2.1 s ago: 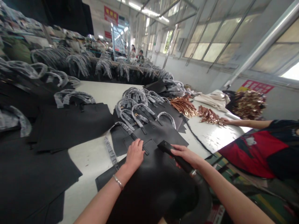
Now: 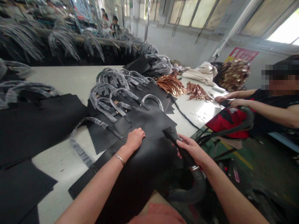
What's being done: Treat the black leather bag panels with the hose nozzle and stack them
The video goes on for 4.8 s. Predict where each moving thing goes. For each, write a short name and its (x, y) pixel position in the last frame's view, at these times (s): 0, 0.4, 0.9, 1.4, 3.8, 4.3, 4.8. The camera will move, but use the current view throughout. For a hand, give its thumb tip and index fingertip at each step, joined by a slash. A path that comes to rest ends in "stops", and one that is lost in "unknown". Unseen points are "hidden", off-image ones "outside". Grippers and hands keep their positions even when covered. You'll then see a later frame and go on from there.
black hose nozzle: (178, 144) (171, 146) (154, 142) (182, 154) hidden (115, 153) (112, 150)
black leather bag panel with handle: (131, 174) (130, 176) (126, 178) (127, 173) (113, 175) (104, 188) (108, 184)
left hand: (145, 135)/(144, 137) (143, 138)/(142, 142) (138, 142)/(138, 139) (132, 134)/(132, 131) (91, 127)/(89, 126) (84, 130)/(85, 137) (88, 137)/(92, 139)
right hand: (176, 142)/(174, 134) (170, 145)/(168, 136) (151, 137)/(149, 134) (180, 150)/(175, 144) unknown

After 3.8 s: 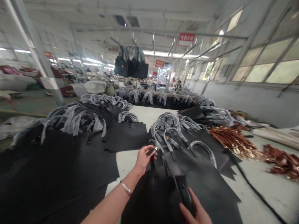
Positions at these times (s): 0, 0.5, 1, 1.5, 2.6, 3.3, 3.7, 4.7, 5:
black hose nozzle: hidden (166, 178) (164, 174) (178, 196) (186, 204) (171, 200) (169, 194) stops
black leather bag panel with handle: (156, 199) (148, 205) (151, 204) outside (156, 223) outside (154, 223) outside outside
left hand: (157, 149)/(154, 148) (152, 149)/(149, 154) (152, 155)/(152, 158) (156, 187)/(156, 190) (139, 186)/(135, 177) (139, 186)/(133, 181) (139, 186)/(135, 182) stops

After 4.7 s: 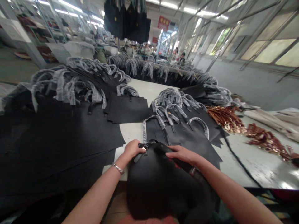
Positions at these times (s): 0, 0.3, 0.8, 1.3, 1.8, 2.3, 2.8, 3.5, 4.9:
black hose nozzle: (171, 156) (171, 156) (188, 162) (198, 170) (191, 168) (178, 172) (175, 172) (162, 161) (159, 158)
black leather bag panel with handle: (156, 182) (157, 180) (158, 177) (104, 179) (150, 189) (147, 191) (147, 194) (146, 188) (143, 184)
left hand: (145, 151)/(141, 149) (145, 150)/(141, 149) (147, 147)/(145, 147) (137, 114)/(139, 113) (155, 153)/(155, 152) (150, 160)/(150, 154) (150, 160)/(150, 154) (147, 168)/(149, 167) (148, 176)/(145, 181)
right hand: (167, 154)/(166, 154) (166, 152)/(164, 151) (186, 162)/(184, 153) (197, 169)/(195, 158) (189, 171)/(187, 158) (175, 173)/(170, 165) (172, 174)/(168, 163) (161, 163)/(158, 161) (156, 158)/(154, 156)

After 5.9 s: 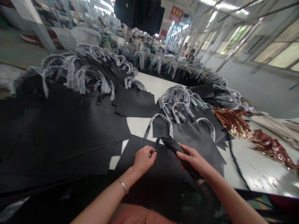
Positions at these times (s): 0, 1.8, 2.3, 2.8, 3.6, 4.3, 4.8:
black hose nozzle: (178, 152) hidden hidden (195, 159) (177, 143) (170, 138) (182, 133)
black leather bag panel with handle: (149, 176) (152, 152) (143, 104) (139, 109) stops
black leather bag panel with handle: (199, 149) (199, 149) (199, 149) (196, 152) (190, 166) stops
left hand: (156, 153)/(155, 154) (156, 118)/(153, 121) (151, 75)/(147, 70) (186, 157)/(187, 146) (186, 179)/(186, 163) (186, 176)/(184, 162) (184, 177)/(182, 162)

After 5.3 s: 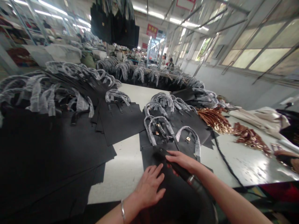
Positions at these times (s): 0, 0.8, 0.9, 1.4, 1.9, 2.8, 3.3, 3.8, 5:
black hose nozzle: (170, 161) (179, 161) (175, 159) (162, 155) (150, 155) (156, 143) (193, 169) (191, 161) (197, 157)
black leather bag panel with handle: (175, 187) (174, 188) (173, 188) (171, 187) (169, 185) (168, 186) (172, 186) (170, 184) (167, 186)
left hand: (165, 191)/(165, 176) (166, 186)/(165, 172) (166, 186)/(165, 172) (166, 186)/(165, 170) (167, 186)/(165, 171) (162, 189)/(164, 172) (175, 178)/(175, 166) (174, 178)/(176, 167) (169, 179)/(171, 167)
right hand: (165, 156)/(163, 155) (173, 154)/(172, 156) (172, 153)/(170, 155) (157, 153)/(156, 154) (146, 154)/(145, 153) (154, 141)/(153, 136) (188, 160)/(185, 159) (186, 152)/(185, 155) (193, 151)/(193, 154)

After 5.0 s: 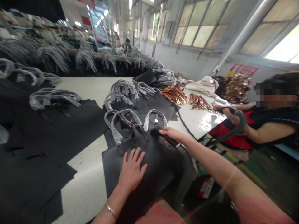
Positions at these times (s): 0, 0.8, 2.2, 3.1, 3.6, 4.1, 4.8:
black hose nozzle: (164, 135) (166, 148) (158, 135) (155, 167) (149, 158) (157, 156) (158, 137)
black leather bag panel with handle: (143, 174) (141, 166) (141, 169) (142, 188) (142, 187) (143, 182) (146, 176)
left hand: (145, 165)/(145, 154) (134, 127)/(131, 127) (137, 136)/(141, 136) (140, 163)/(136, 160) (140, 166)/(139, 158) (109, 166)/(103, 165) (112, 165)/(114, 160)
right hand: (160, 131)/(161, 134) (164, 154)/(165, 142) (152, 141)/(153, 130) (157, 179)/(150, 159) (150, 170)/(147, 151) (156, 167)/(155, 150) (153, 134)/(154, 134)

